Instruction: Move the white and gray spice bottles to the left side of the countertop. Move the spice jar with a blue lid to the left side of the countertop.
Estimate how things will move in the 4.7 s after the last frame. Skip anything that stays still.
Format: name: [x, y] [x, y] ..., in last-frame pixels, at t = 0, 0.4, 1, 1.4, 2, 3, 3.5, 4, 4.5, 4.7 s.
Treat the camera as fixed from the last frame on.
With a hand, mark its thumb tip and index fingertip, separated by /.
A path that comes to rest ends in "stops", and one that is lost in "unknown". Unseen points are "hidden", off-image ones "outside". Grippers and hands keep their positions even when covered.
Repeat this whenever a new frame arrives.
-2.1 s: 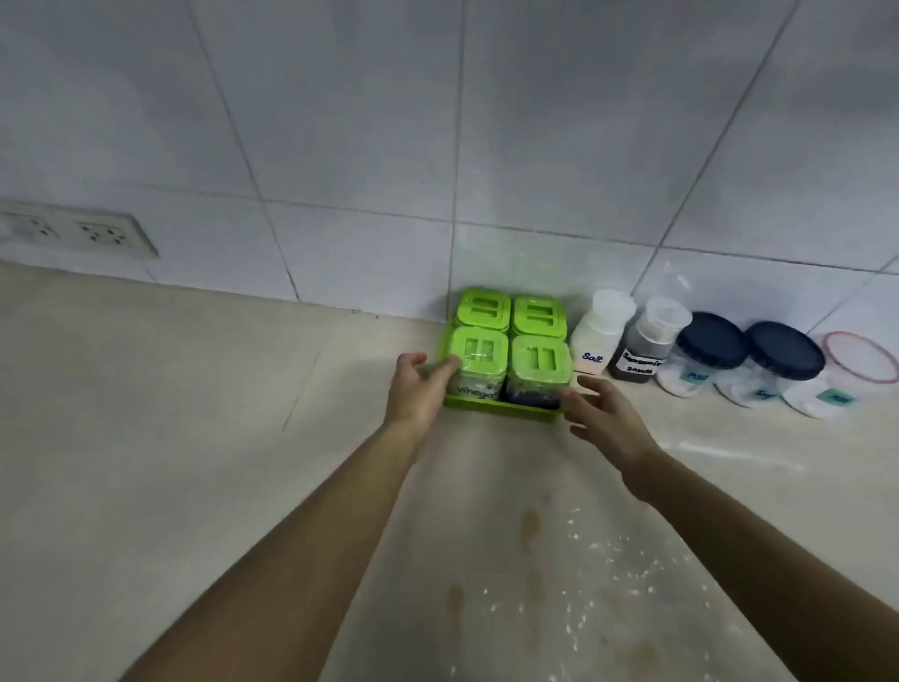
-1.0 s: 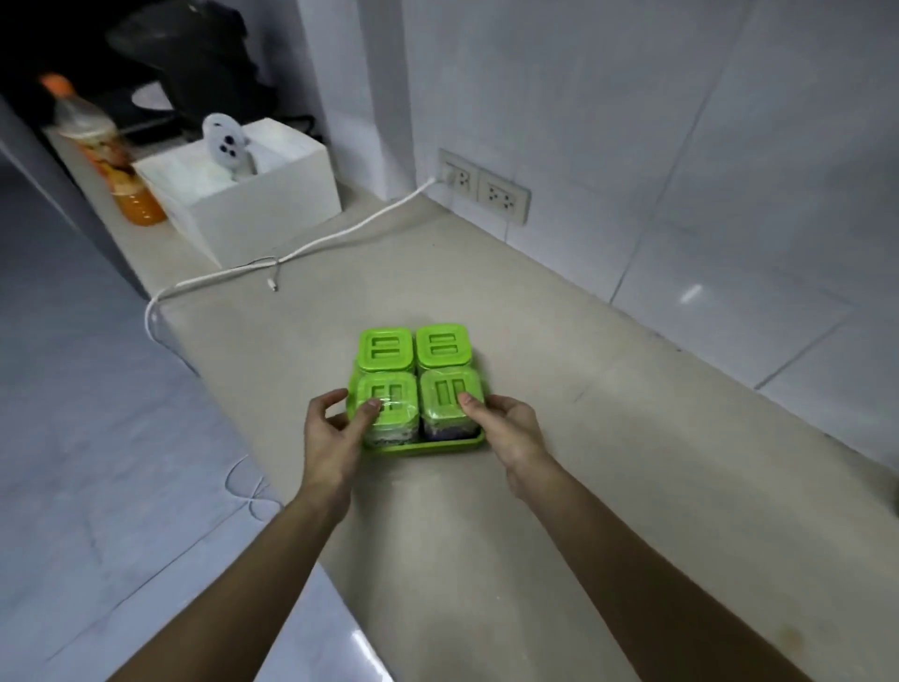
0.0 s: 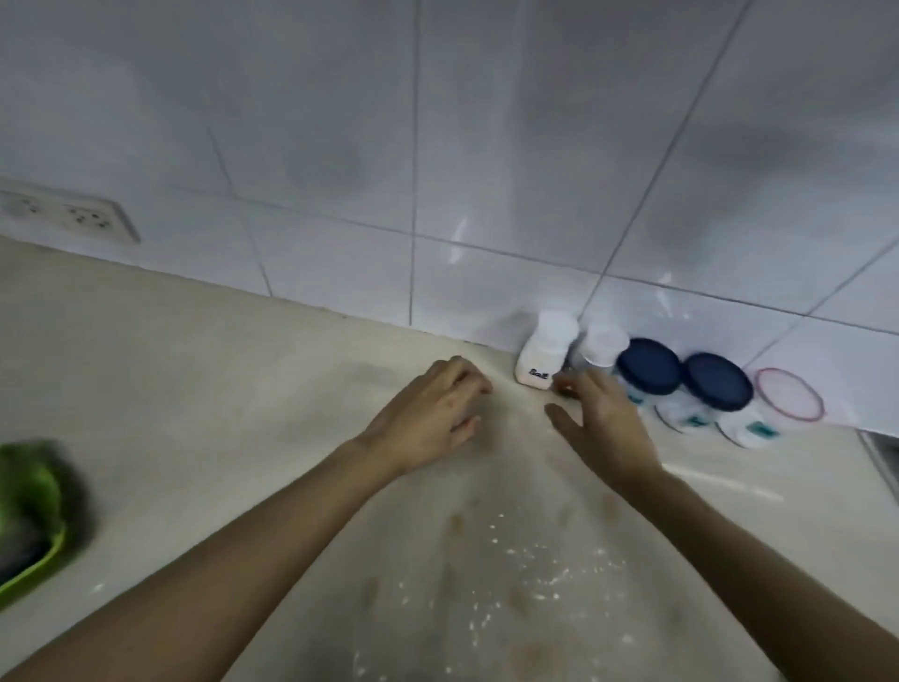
white salt bottle: [545, 350] [519, 362] [475, 383] [179, 426] [68, 428] hidden hidden [63, 417] stops
gray spice bottle: [598, 352] [590, 365] [529, 370] [245, 380] [130, 403] hidden hidden [137, 397] stops
spice jar with blue lid: [645, 374] [645, 374] [645, 374] [645, 374] hidden [656, 379] [648, 377] [448, 408] [109, 482] [71, 483]
spice jar with blue lid: [707, 391] [707, 391] [707, 391] hidden hidden [697, 391] [684, 387] [529, 382] [228, 437] [194, 435]
left hand: [486, 408]/[495, 379] [566, 353]/[579, 321] [481, 376]/[475, 338] [175, 411]/[169, 367] [64, 407]/[49, 364] [654, 394]/[641, 343] [674, 394]/[652, 342] [459, 438]/[429, 371] [143, 513]/[85, 452] [92, 510]/[45, 469]
right hand: [559, 407]/[568, 379] [596, 357]/[613, 322] [513, 354]/[530, 316] [206, 378]/[213, 326] [73, 399]/[84, 348] [716, 410]/[739, 365] [699, 413]/[717, 356] [525, 414]/[527, 341] [198, 478]/[212, 383] [155, 482]/[165, 392]

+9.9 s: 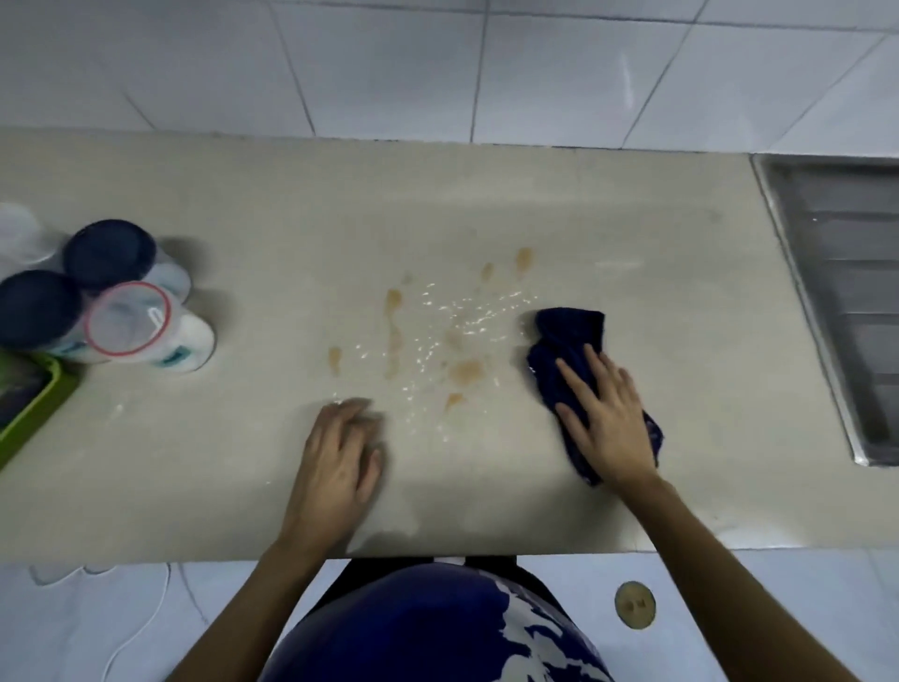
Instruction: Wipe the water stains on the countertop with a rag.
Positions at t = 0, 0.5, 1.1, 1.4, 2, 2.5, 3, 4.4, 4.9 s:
dark blue rag: [584, 389] [374, 395] [364, 381] [359, 354] [270, 370] [451, 330] [555, 363] [456, 291] [408, 245]
left hand: [377, 447]/[377, 420] [265, 470]/[259, 440] [267, 450]/[246, 412] [272, 452]/[248, 410] [264, 448]/[225, 405] [265, 451]/[235, 408] [410, 411]/[393, 364] [431, 409]/[411, 364] [428, 406]/[409, 364]
right hand: [563, 400]/[565, 361] [363, 426]/[357, 387] [355, 424]/[347, 385] [369, 383]/[357, 349] [286, 411]/[258, 385] [438, 350]/[442, 318] [546, 381]/[551, 347] [457, 335]/[437, 304] [407, 283]/[381, 256]

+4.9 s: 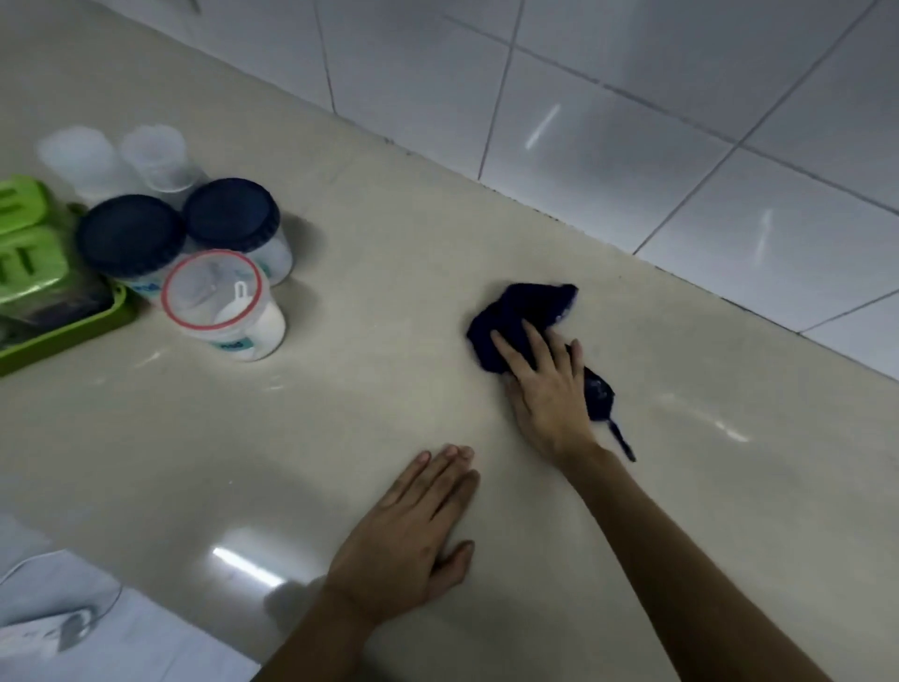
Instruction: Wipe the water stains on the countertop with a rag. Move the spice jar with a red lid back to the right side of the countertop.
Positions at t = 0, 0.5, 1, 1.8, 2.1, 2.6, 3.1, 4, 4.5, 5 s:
spice jar with red lid: [223, 304] [223, 304] [223, 304] [223, 304] [223, 304] [223, 304] [223, 304] [459, 347] [777, 348] [802, 327]
dark blue rag: [534, 345] [519, 357] [558, 499] [680, 658] outside outside stops
left hand: [469, 536]/[469, 472] [471, 540]/[468, 471] [466, 540]/[467, 471] [499, 582]/[498, 518] [546, 637]/[545, 568] [415, 568]/[415, 515] [203, 459]/[194, 423] [363, 444]/[367, 409] [526, 433]/[522, 398] [528, 425]/[517, 389]
right hand: [505, 374]/[491, 334] [513, 384]/[497, 349] [530, 536]/[534, 484] outside/[688, 658] outside [584, 658]/[614, 599] [310, 449]/[348, 383] [429, 370]/[503, 308] [753, 352]/[842, 321] [777, 334]/[876, 314]

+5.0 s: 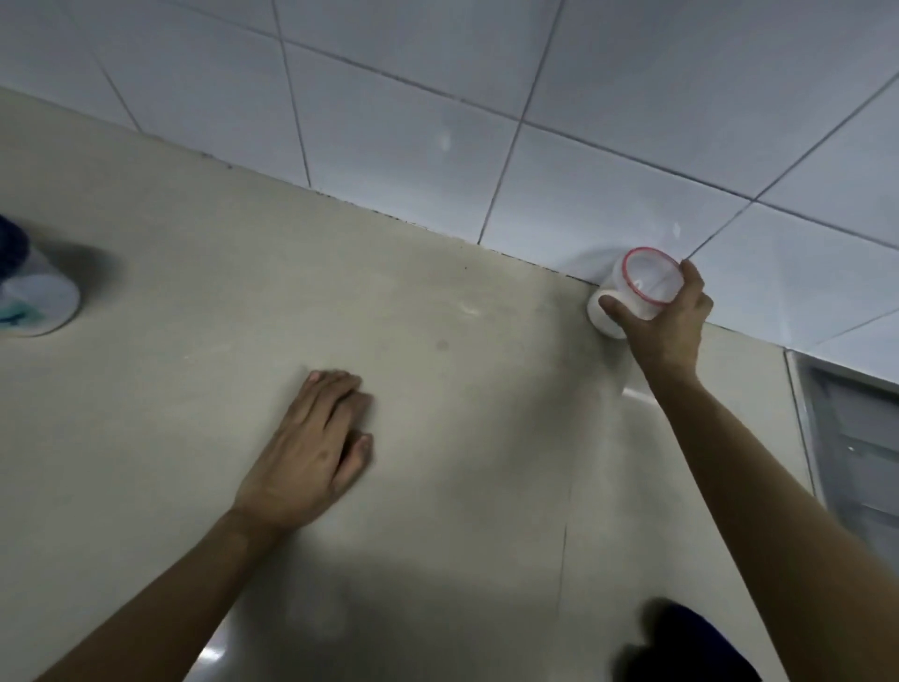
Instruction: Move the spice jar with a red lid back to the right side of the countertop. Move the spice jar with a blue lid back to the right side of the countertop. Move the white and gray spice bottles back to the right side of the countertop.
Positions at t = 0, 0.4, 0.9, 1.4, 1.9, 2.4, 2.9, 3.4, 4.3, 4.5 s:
white salt bottle: outside outside outside outside outside outside outside outside outside [50, 300]
gray spice bottle: outside outside outside outside outside outside outside outside outside [171, 261]
spice jar with blue lid: outside outside outside outside [296, 304] [502, 261] [523, 256] stops
spice jar with blue lid: [25, 281] [25, 281] [25, 281] [24, 265] [474, 294] [563, 284] [585, 280] stops
left hand: [367, 434]/[358, 397] [283, 427]/[283, 393] outside outside [313, 339]/[271, 261] [537, 279]/[505, 219] [519, 282]/[492, 232] [106, 389]/[112, 353] outside [47, 310]/[70, 248]
right hand: [606, 300]/[687, 269] [434, 399]/[459, 346] outside outside [423, 304]/[481, 253] [554, 293]/[589, 251] [588, 280]/[615, 249] [176, 355]/[207, 314] outside [171, 267]/[189, 213]

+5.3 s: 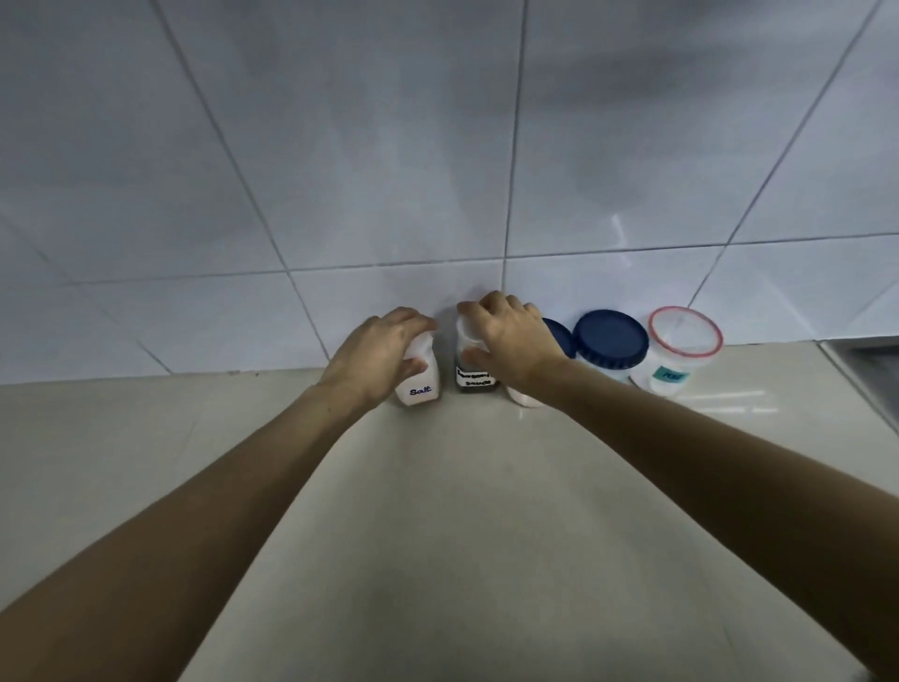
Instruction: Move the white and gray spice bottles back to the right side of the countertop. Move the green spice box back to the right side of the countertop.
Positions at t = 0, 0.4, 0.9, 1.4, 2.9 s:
green four-container spice box: outside outside outside outside [338, 402]
white salt bottle: [417, 368] [437, 359] [411, 360] stops
left hand: [422, 358]/[435, 319] [428, 353]/[439, 304] [270, 648]/[276, 598] outside [278, 418]/[278, 397]
right hand: [467, 351]/[466, 306] [482, 373]/[487, 314] [307, 545]/[309, 498] outside [380, 399]/[394, 421]

